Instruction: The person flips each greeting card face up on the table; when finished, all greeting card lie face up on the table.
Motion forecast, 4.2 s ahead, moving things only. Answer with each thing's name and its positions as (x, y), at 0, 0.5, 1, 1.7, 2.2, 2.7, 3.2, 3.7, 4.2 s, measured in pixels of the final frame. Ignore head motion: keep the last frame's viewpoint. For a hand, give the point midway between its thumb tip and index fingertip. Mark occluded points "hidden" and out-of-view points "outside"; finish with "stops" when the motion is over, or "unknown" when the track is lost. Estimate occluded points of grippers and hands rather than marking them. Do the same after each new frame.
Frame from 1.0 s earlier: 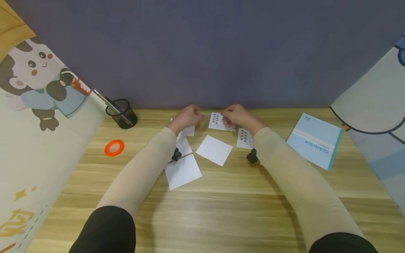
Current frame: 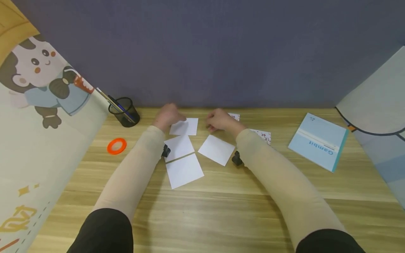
white greeting card with plum blossom print: (184, 126) (184, 126) (184, 126) (185, 126) (186, 126) (187, 123) (188, 120) stops
left hand: (182, 116) (179, 123) (178, 126) (179, 127) (175, 125) (177, 117) (180, 112) stops
right hand: (207, 121) (201, 126) (199, 126) (201, 128) (203, 129) (203, 128) (201, 127) (201, 124) (204, 120)

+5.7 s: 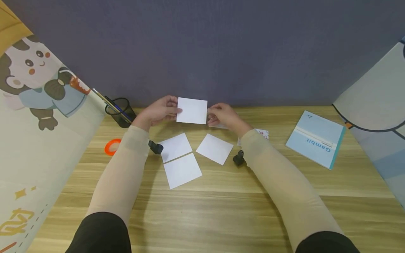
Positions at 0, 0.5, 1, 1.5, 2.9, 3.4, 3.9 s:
white greeting card with plum blossom print: (192, 111) (193, 108) (195, 107) (197, 110) (198, 117) stops
left hand: (180, 106) (181, 104) (182, 104) (183, 109) (186, 117) (187, 117) (182, 105)

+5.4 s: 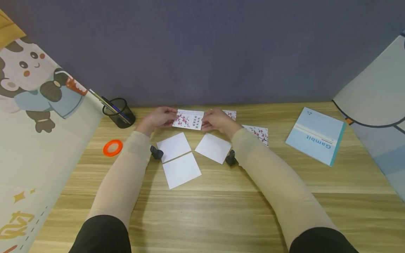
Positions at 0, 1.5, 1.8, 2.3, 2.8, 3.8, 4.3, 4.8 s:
left hand: (179, 114) (178, 115) (178, 116) (170, 120) (166, 137) (169, 145) stops
right hand: (203, 119) (200, 120) (199, 120) (196, 123) (189, 134) (185, 142) stops

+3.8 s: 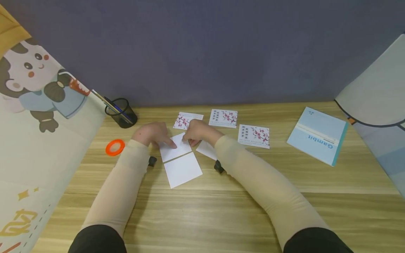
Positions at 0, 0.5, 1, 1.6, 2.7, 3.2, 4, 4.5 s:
white greeting card with plum blossom print: (175, 147) (174, 148) (174, 148) (175, 146) (174, 146) (174, 146) (174, 141) (177, 135)
left hand: (171, 144) (171, 145) (173, 144) (172, 140) (167, 140) (166, 139) (168, 133) (169, 128)
right hand: (186, 141) (186, 140) (185, 141) (185, 138) (186, 139) (188, 139) (188, 133) (191, 129)

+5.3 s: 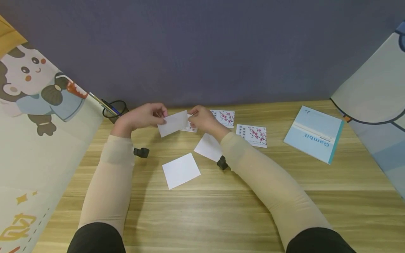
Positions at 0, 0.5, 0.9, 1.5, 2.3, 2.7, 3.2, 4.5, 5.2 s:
white greeting card with plum blossom print: (173, 124) (178, 111) (183, 113) (184, 113) (183, 117) (183, 116) (183, 116) (177, 138) (174, 142)
left hand: (166, 120) (167, 113) (171, 113) (173, 115) (173, 122) (175, 124) (171, 113) (168, 133) (167, 135)
right hand: (190, 116) (195, 111) (195, 109) (196, 112) (195, 116) (195, 116) (196, 117) (189, 134) (191, 140)

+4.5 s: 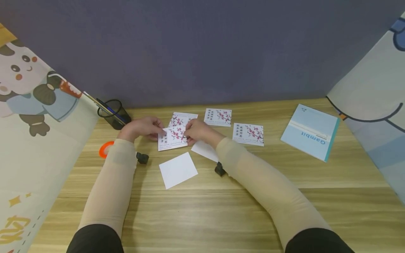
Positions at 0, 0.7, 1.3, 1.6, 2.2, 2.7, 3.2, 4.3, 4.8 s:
white greeting card with plum blossom print: (173, 138) (170, 142) (177, 146) stops
left hand: (164, 132) (163, 135) (164, 135) (168, 130) (186, 134) (201, 139) (208, 141) stops
right hand: (186, 133) (188, 139) (190, 138) (192, 132) (203, 131) (216, 138) (224, 142) (226, 148) (225, 148)

